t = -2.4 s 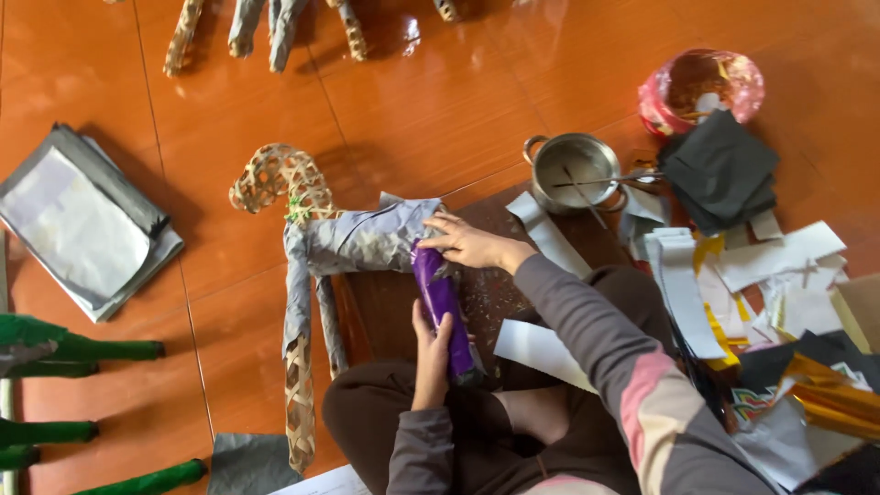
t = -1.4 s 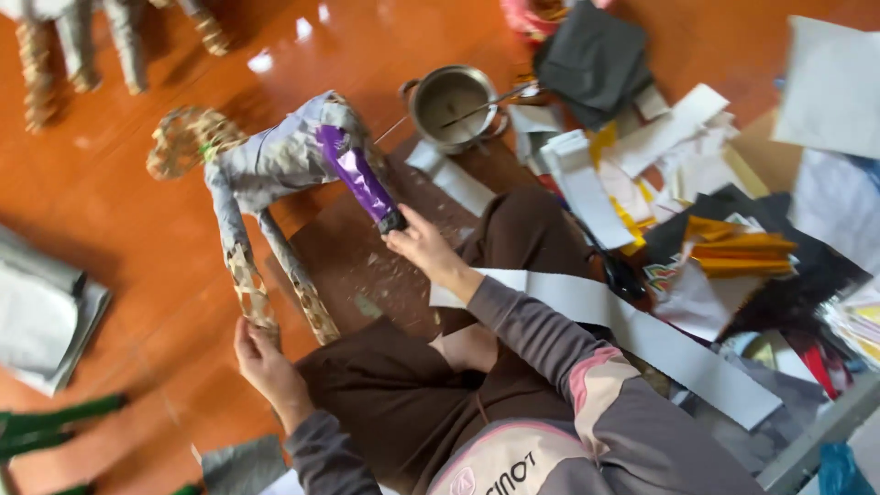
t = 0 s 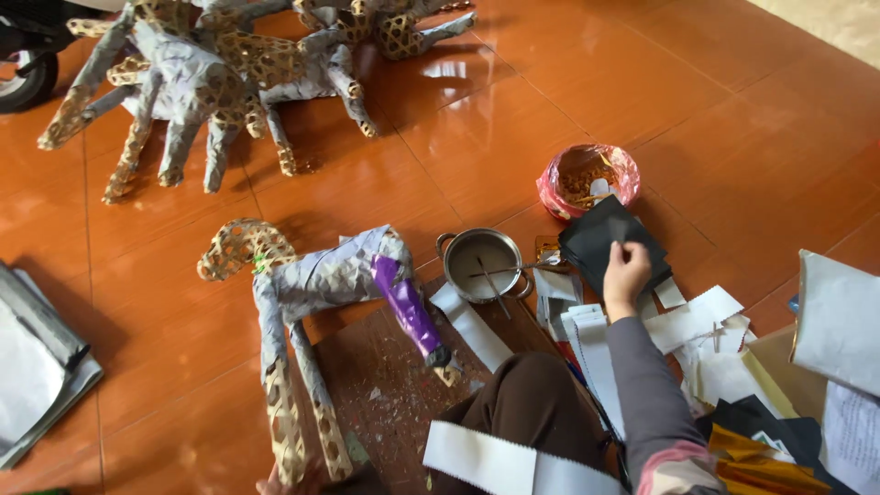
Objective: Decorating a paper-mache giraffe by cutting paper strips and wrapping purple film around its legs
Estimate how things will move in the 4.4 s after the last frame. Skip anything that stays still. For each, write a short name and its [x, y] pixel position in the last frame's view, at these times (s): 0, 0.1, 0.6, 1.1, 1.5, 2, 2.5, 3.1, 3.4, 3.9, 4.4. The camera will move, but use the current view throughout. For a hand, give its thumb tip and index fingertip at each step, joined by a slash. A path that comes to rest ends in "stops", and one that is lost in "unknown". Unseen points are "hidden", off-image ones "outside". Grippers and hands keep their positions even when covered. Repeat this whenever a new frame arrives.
black paper sheet: [613, 245] [610, 247] [384, 492] [374, 485] [320, 482] [258, 477] [257, 475] [280, 461] [286, 454] [301, 458] [319, 451]
right hand: [614, 244]/[617, 247] [609, 249]/[613, 251] outside outside [352, 462]/[359, 438] outside/[245, 480] [272, 438]/[277, 434] [273, 424]/[274, 402] [273, 427]/[271, 404] [277, 425]/[275, 414] [342, 481]/[339, 477]

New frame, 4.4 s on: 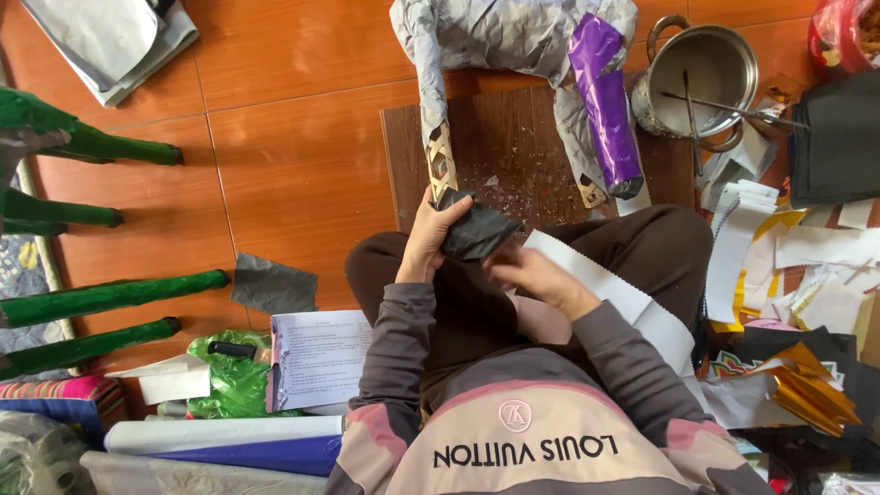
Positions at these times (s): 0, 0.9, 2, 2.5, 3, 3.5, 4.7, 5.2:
paper-mache giraffe on a woven frame: [498, 30] [496, 41] [517, 22] [516, 18] [518, 13] [512, 18] [500, 26] [500, 26]
black paper sheet: [476, 230] [455, 220] [452, 225] [455, 232] [456, 229] [459, 223] [458, 245] [458, 245]
purple film strip with white backing: [641, 308] [641, 308] [658, 340] [649, 132] [729, 245] [661, 103] [567, 212] [572, 193]
left hand: [471, 196]/[450, 178] [449, 197]/[444, 171] [461, 185]/[465, 199] [454, 188]/[468, 194] [451, 185]/[466, 188] [441, 184]/[451, 188] [427, 213]/[426, 214] [429, 211]/[430, 218]
right hand: [495, 265]/[487, 258] [461, 217]/[470, 186] [553, 255]/[562, 248] [719, 119]/[715, 119] [659, 81]/[682, 64] [688, 85]/[686, 60] [473, 249]/[478, 272] [485, 214]/[498, 210]

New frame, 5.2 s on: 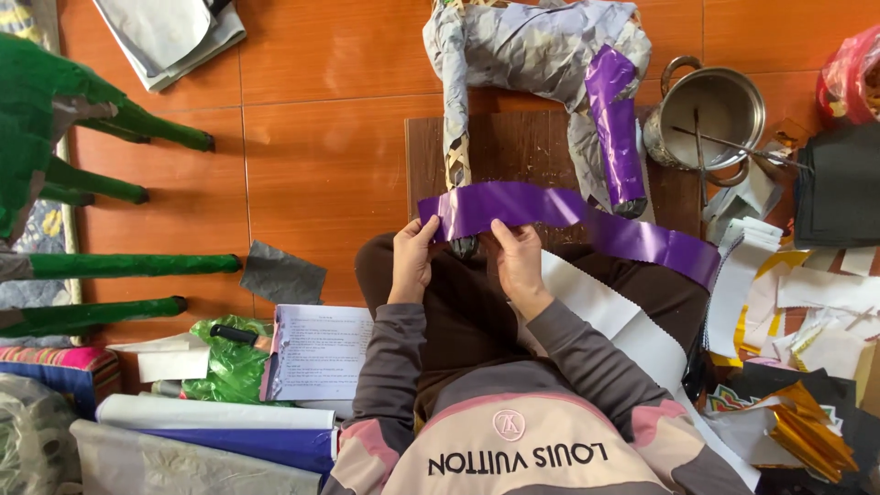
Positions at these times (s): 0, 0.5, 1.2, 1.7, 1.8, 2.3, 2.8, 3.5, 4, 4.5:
paper-mache giraffe on a woven frame: [523, 49] [526, 48] [530, 48] [534, 44] [533, 44] [548, 43] [532, 45] [544, 43] [534, 48] [533, 45]
purple film strip with white backing: [577, 214] [589, 231] [594, 227] [554, 207] [558, 205] [401, 174] [534, 118] [530, 149] [468, 189] [402, 74]
left hand: [438, 214]/[438, 221] [442, 220]/[444, 202] [488, 222]/[455, 193] [464, 206]/[454, 193] [463, 207]/[450, 191] [389, 150]/[335, 135] [543, 184]/[541, 127] [476, 198]/[444, 169] [485, 203]/[440, 174] [469, 66]/[474, 50]
right hand: [492, 221]/[504, 218] [491, 220]/[499, 221] [483, 203]/[478, 202] [441, 186]/[444, 198] [442, 187]/[445, 196] [441, 176]/[455, 172] [466, 189]/[479, 191] [474, 169]/[469, 173] [443, 178]/[447, 178] [434, 191]/[467, 142]

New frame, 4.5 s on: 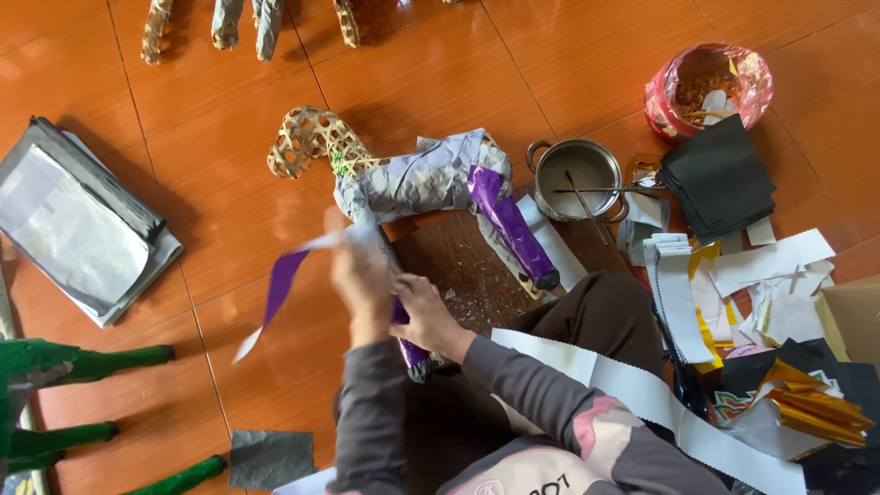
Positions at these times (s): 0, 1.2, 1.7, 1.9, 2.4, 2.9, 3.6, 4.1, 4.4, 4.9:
paper-mache giraffe on a woven frame: [415, 182] [405, 178] [408, 177] [407, 175] [392, 182] [400, 183] [404, 179] stops
purple film strip with white backing: [314, 250] [418, 271] [383, 300] [352, 276] [396, 255] [393, 262] [374, 277] [384, 280] [388, 277] [402, 309]
left hand: [361, 230]/[359, 220] [408, 294]/[377, 285] [392, 300]/[335, 285] [323, 250]/[260, 239] [380, 254]/[345, 243] [397, 270]/[365, 264] [351, 253]/[308, 245] [396, 230]/[369, 195] [384, 242]/[361, 244] [392, 256]/[358, 243]
right hand: [379, 326]/[393, 273] [363, 284]/[381, 276] [372, 281]/[377, 288] [363, 283]/[376, 262] [401, 263]/[411, 278] [404, 261]/[404, 272] [353, 245]/[357, 249] [391, 251]/[389, 261] [386, 244]/[396, 254] [364, 241]/[375, 241]

